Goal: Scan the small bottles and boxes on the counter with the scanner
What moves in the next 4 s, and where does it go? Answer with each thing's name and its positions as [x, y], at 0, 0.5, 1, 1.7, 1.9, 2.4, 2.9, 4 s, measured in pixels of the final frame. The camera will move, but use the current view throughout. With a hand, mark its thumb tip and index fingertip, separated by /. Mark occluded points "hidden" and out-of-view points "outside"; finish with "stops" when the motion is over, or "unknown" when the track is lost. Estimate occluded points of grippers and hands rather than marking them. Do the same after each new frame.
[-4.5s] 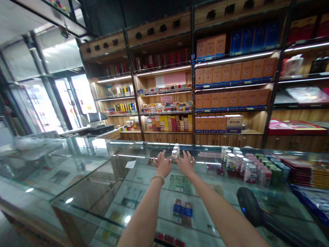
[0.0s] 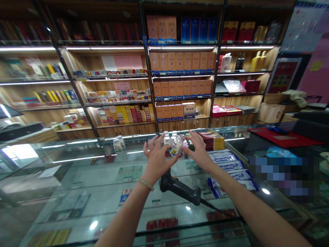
small white gum bottle: [177, 146] [176, 150] [176, 147] [171, 147] [168, 145] [163, 144] stops
black handheld barcode scanner: [178, 187] [178, 187] [178, 187] [178, 187] [178, 187] [178, 187] [171, 182] [190, 182]
left hand: [176, 155]/[171, 152] [172, 157]/[173, 151] [175, 156]/[169, 142] [169, 153]/[165, 143] [165, 152]/[162, 143] [161, 149]/[157, 141] stops
right hand: [181, 147]/[182, 139] [186, 148]/[182, 142] [187, 144]/[185, 139] [181, 144]/[180, 140] [180, 144]/[179, 138] [168, 188]/[173, 160] [169, 191]/[174, 179] [188, 197]/[185, 177]

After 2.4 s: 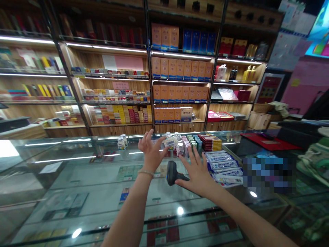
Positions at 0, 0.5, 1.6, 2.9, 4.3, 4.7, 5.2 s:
small white gum bottle: [170, 142] [170, 144] [171, 142] [169, 144] [176, 146] [178, 146] [180, 147]
black handheld barcode scanner: [177, 177] [176, 177] [196, 174] [182, 177] [191, 183] stops
left hand: [168, 147]/[165, 139] [168, 148]/[165, 141] [167, 148]/[164, 140] [167, 149]/[164, 141] [173, 151]/[171, 143] [177, 152]/[174, 144] [179, 152]/[175, 146]
right hand: [175, 181]/[179, 156] [175, 185]/[180, 174] [195, 186]/[191, 171] [182, 187]/[184, 176] [181, 146]/[185, 147] [184, 145]/[186, 146] [184, 144]/[185, 144]

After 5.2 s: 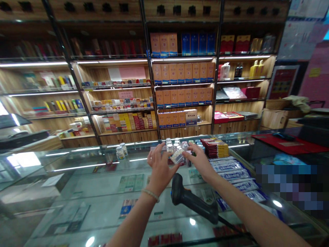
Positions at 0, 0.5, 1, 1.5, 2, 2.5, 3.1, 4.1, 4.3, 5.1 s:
small white gum bottle: [178, 156] [178, 156] [180, 155] [179, 155] [176, 152] [169, 156] [170, 160] [170, 158] stops
left hand: [178, 162]/[172, 155] [182, 163]/[176, 152] [177, 162]/[179, 156] [178, 161]/[174, 161] [175, 160]/[171, 159] [167, 162]/[165, 162] [171, 167]/[166, 166] [166, 164]/[167, 153] [166, 162]/[167, 151] [166, 162]/[165, 147]
right hand: [182, 152]/[184, 152] [183, 153]/[183, 147] [184, 153]/[182, 146] [185, 151]/[185, 150] [182, 153]/[180, 152] [173, 155]/[173, 152] [174, 160]/[172, 155] [176, 161]/[172, 157] stops

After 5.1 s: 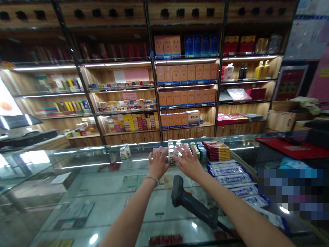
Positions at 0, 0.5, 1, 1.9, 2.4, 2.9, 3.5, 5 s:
small white gum bottle: [124, 154] [124, 154] [124, 154] [124, 154] [124, 154] [124, 154] [128, 159] [176, 144]
left hand: [168, 163]/[167, 149] [156, 166]/[153, 151] [133, 160]/[128, 149] [117, 162]/[111, 156] [119, 163]/[118, 157] [120, 163]/[121, 161] [125, 161]/[125, 162] [172, 148]/[172, 149]
right hand: [177, 164]/[174, 157] [175, 162]/[173, 151] [165, 156]/[162, 145] [126, 161]/[129, 149] [125, 164]/[129, 155] [126, 163]/[127, 161] [132, 161]/[132, 161] [179, 148]/[181, 149]

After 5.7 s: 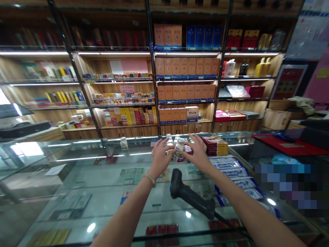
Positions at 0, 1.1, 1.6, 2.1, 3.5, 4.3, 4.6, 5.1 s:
small white gum bottle: [179, 146] [178, 150] [178, 153] [176, 149] [174, 150] [172, 149] [171, 147] [171, 146]
black handheld barcode scanner: [189, 195] [189, 195] [189, 195] [189, 195] [189, 195] [185, 180] [195, 172] [191, 173]
left hand: [174, 150]/[175, 147] [174, 159]/[173, 153] [173, 159]/[174, 153] [174, 157]/[170, 142] [171, 155]/[169, 147] [171, 154]/[167, 145] [170, 152]/[166, 144] [169, 151]/[165, 144]
right hand: [181, 151]/[182, 146] [188, 151]/[184, 142] [188, 151]/[185, 146] [187, 151]/[187, 144] [176, 199]/[184, 170] [187, 192]/[186, 180] [193, 186]/[190, 171] [188, 188]/[185, 173]

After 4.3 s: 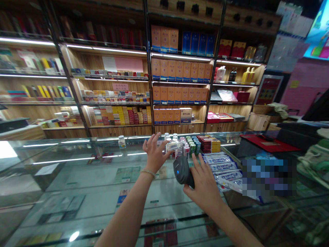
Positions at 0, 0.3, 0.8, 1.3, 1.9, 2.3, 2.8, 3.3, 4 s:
black handheld barcode scanner: [186, 174] [195, 165] [191, 166] [188, 166] [181, 175] [179, 180] [180, 184] [188, 188] [188, 188]
right hand: [188, 183]/[187, 173] [195, 176]/[191, 164] [190, 178]/[187, 166] [191, 178]/[189, 170] [182, 184]/[185, 174] [180, 191]/[184, 178] [176, 198]/[181, 181] [182, 157]/[185, 145] [182, 141]/[183, 143]

